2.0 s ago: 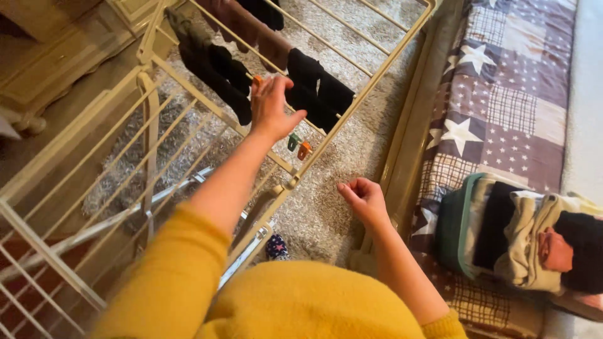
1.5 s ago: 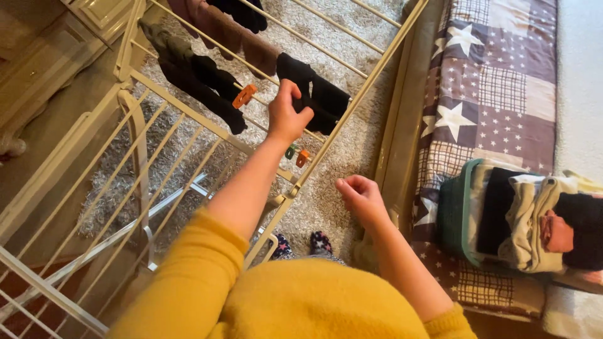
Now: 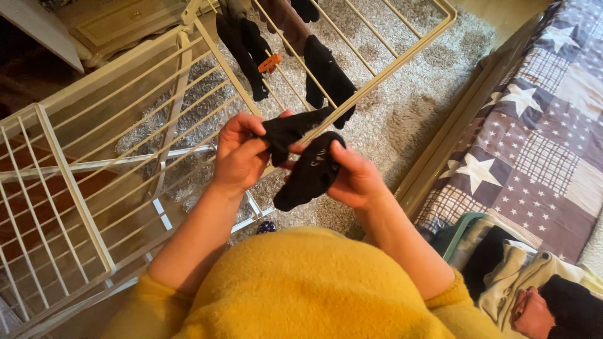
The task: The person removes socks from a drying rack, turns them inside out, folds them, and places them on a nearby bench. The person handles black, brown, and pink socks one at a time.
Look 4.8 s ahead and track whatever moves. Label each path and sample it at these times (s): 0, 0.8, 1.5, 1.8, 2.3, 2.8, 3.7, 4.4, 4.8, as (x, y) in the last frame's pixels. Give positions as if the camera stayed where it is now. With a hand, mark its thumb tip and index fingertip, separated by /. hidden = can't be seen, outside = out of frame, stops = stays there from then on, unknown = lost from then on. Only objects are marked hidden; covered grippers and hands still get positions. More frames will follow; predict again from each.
pair of black ankle socks with white lettering: (303, 155) (316, 135) (250, 141) (208, 140) (153, 148) (98, 200) (91, 169) (113, 162) (132, 149)
left hand: (279, 142)/(265, 136) (301, 170)/(289, 155) (215, 164)/(196, 137) (180, 157)/(157, 146) (112, 159)/(104, 140) (108, 161)/(107, 152) (90, 176)/(67, 136) (117, 171)/(118, 147) (145, 157)/(126, 138)
right hand: (333, 143)/(307, 146) (331, 109)/(318, 99) (288, 115)/(288, 112) (232, 120)/(241, 116) (189, 128)/(194, 128) (89, 207)/(85, 206) (95, 151)/(73, 148) (105, 170)/(106, 158) (138, 151)/(147, 143)

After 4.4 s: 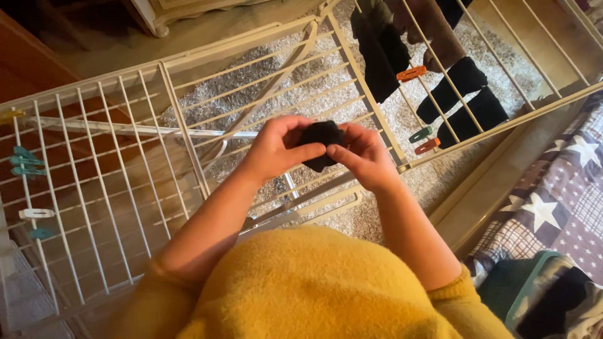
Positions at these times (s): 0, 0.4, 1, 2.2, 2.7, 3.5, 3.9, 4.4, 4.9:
pair of black ankle socks with white lettering: (321, 143) (323, 131) (344, 157) (355, 127) (353, 155) (351, 130) (346, 134) (373, 135) (430, 161)
left hand: (325, 152)/(320, 128) (326, 142)/(316, 119) (332, 115)/(334, 130) (320, 134)/(335, 121) (323, 168)/(358, 133) (328, 152)/(354, 121) (321, 149)/(345, 116) (342, 118)/(350, 109) (423, 159)/(415, 128)
right hand: (318, 150)/(321, 137) (338, 136)/(337, 130) (329, 169)/(333, 154) (347, 127)/(356, 120) (343, 151)/(347, 154) (339, 140)/(339, 136) (354, 136)/(350, 131) (371, 130)/(367, 128) (397, 172)/(405, 169)

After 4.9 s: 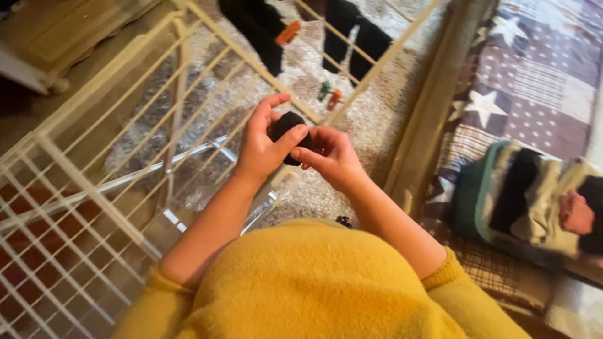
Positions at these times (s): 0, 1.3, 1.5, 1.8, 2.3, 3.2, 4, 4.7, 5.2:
pair of black ankle socks with white lettering: (291, 137) outside outside outside outside hidden hidden hidden hidden
long black sock: (369, 49) (369, 49) (369, 49) (369, 49) (354, 51) (260, 117) (191, 121) (190, 121) (177, 157)
left hand: (305, 129)/(288, 100) (418, 134)/(416, 128) (407, 138)/(404, 130) (393, 141)/(388, 132) (292, 168)/(287, 160) (211, 137)/(210, 107) (66, 151)/(60, 150) (110, 129)/(123, 133) (199, 121)/(198, 127)
right hand: (289, 152)/(298, 144) (587, 216)/(581, 234) (573, 201)/(570, 222) (485, 129)/(492, 136) (362, 33)/(348, 24) (258, 67)/(259, 45) (291, 67)/(294, 67) (225, 107)/(242, 80) (191, 141)/(197, 121)

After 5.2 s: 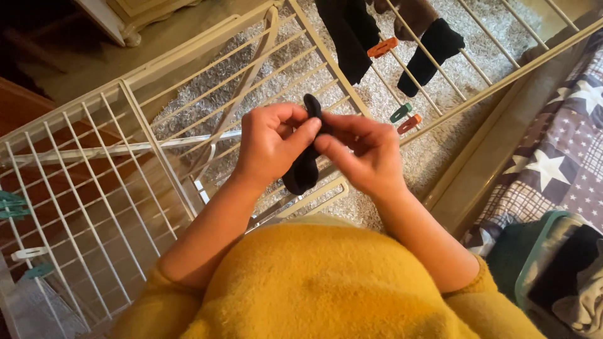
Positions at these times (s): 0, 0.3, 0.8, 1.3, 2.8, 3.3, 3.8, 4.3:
long black sock: (304, 155) (312, 147) (315, 160) (341, 143) (564, 43) stops
long black sock: (431, 56) (431, 56) (431, 56) (431, 56) (450, 40) (487, 52) (539, 35) outside
left hand: (317, 122)/(314, 128) (314, 132)/(313, 122) (302, 121)/(306, 113) (324, 122)/(321, 119) (451, 38)/(440, 34) (427, 84)/(429, 53) (403, 120)/(400, 103) (511, 23)/(517, 13)
right hand: (312, 141)/(319, 122) (339, 121)/(338, 120) (359, 111)/(356, 115) (370, 134)/(381, 117) (531, 59)/(523, 62) (501, 26)/(498, 37) outside (537, 13)/(539, 8)

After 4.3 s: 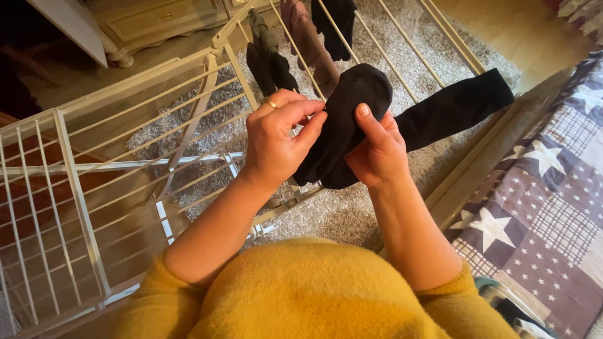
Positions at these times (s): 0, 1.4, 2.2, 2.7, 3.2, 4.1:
long black sock: (344, 122) (398, 96) stops
long black sock: (334, 25) (334, 25) outside (231, 131) (221, 154) (402, 90)
left hand: (323, 112)/(323, 105) (322, 134)/(316, 129) (242, 148)/(242, 141) (201, 79)/(199, 72) (123, 87)/(117, 87) (330, 139)/(327, 136)
right hand: (352, 104)/(354, 99) outside outside (275, 167)/(276, 131) (342, 219)/(332, 193) (494, 29)/(501, 44)

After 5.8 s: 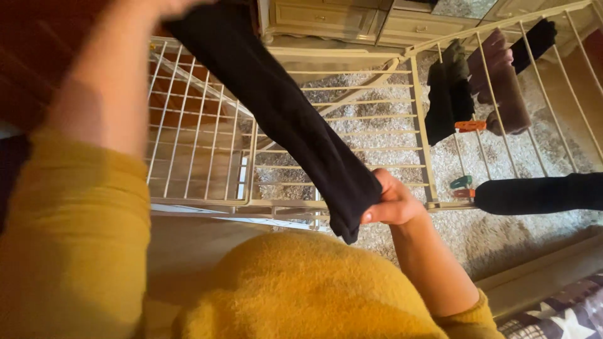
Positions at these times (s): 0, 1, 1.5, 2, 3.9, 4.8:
long black sock: (294, 127) (197, 170) (197, 170) (224, 176) (235, 93) (323, 72)
long black sock: (283, 113) (223, 155) (218, 169) (231, 177) (251, 98) (340, 84)
right hand: (361, 220)/(354, 215) (317, 177)/(319, 168) (306, 180)/(303, 179) (285, 188)/(296, 173) (303, 188)/(316, 182) (361, 69)/(375, 75)

